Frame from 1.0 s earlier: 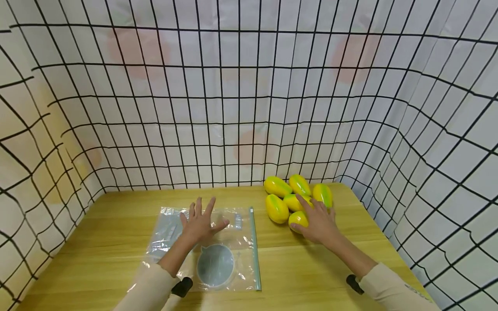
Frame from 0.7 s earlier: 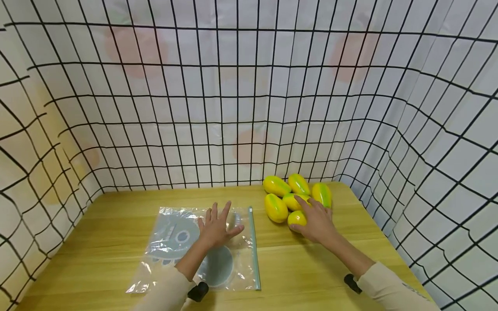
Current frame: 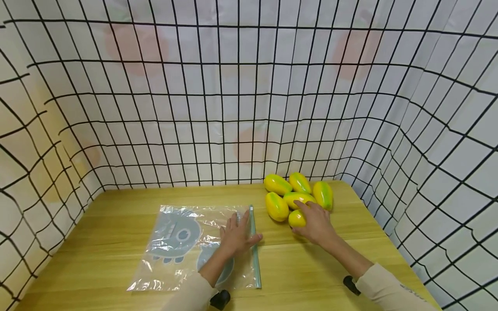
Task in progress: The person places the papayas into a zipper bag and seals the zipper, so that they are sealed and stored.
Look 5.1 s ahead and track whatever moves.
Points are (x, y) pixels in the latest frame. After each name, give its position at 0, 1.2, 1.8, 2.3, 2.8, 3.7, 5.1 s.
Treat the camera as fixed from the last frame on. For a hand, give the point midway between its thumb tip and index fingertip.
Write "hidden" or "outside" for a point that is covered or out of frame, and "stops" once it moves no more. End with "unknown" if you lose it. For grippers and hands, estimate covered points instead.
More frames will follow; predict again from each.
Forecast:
yellow-green papaya: (300, 219) (301, 221) (300, 220) (300, 215) (298, 210) (286, 207) (271, 209)
right hand: (297, 214) (299, 218) (299, 219) (300, 214) (297, 208) (282, 204) (270, 204)

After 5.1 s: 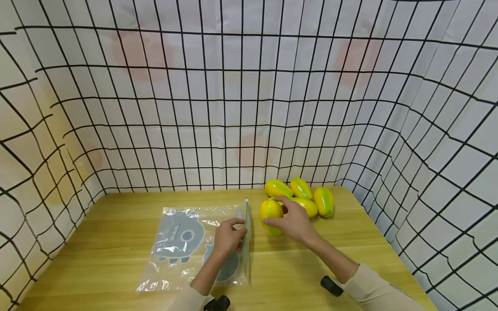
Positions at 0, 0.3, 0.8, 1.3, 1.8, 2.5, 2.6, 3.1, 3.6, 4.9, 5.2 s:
yellow-green papaya: (272, 213) (269, 213) (265, 214) (261, 219) (260, 224) (256, 231) (255, 233) (252, 236) (247, 233) (239, 222) (236, 220)
left hand: (250, 225) (250, 225) (249, 227) (247, 227) (243, 223) (242, 220) (241, 220) (240, 218) stops
right hand: (271, 208) (270, 208) (270, 204) (268, 210) (270, 217) (266, 221) (265, 222) (261, 227) (258, 226) (249, 219) (247, 219)

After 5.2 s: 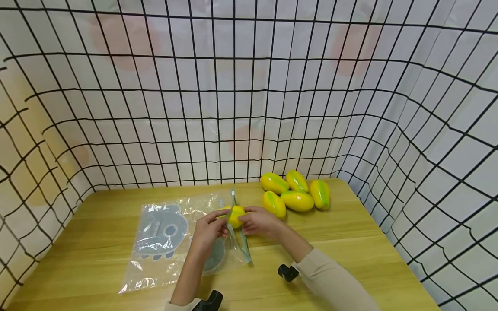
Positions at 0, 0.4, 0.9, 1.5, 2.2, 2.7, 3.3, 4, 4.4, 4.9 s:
yellow-green papaya: (231, 217) (226, 215) (225, 216) (223, 216) (221, 211) stops
right hand: (243, 214) (241, 213) (242, 211) (240, 212) (239, 211) (239, 210) (246, 207) (270, 197) (281, 198) (278, 203)

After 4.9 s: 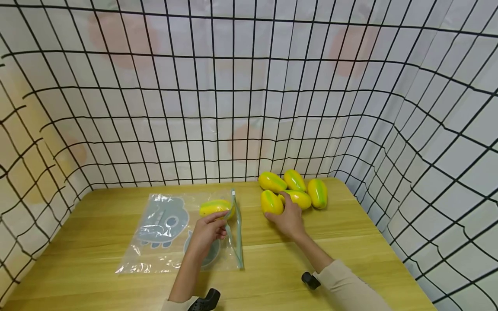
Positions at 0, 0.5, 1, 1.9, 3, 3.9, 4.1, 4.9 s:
yellow-green papaya: (272, 205) (271, 204) (271, 205) (250, 220) (243, 230) (241, 227) (241, 228) (232, 236)
right hand: (276, 202) (274, 205) (274, 205) (256, 218) (250, 225) (248, 222) (248, 223) (242, 229)

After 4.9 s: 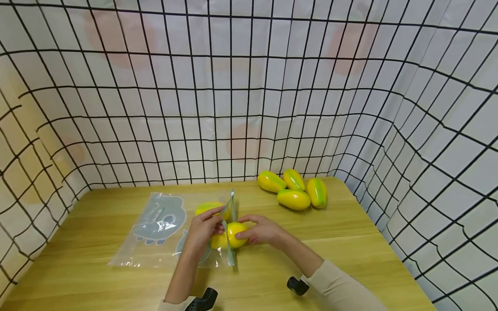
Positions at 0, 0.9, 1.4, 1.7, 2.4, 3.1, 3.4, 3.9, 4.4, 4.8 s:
yellow-green papaya: (230, 236) (224, 238) (223, 238) (223, 239) (217, 239) stops
right hand: (240, 228) (236, 230) (238, 231) (236, 231) (231, 231) (230, 230) (236, 223) (254, 207) (274, 197) (290, 197)

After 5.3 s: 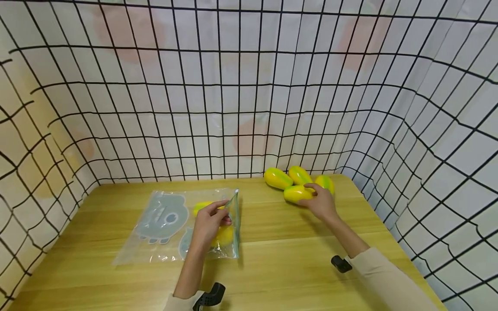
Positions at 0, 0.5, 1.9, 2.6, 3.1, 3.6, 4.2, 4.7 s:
yellow-green papaya: (300, 194) (299, 194) (292, 197) (286, 201) (276, 202) (258, 209) (251, 212) (247, 214)
right hand: (305, 193) (308, 192) (300, 197) (294, 200) (285, 202) (267, 208) (260, 211) (254, 212)

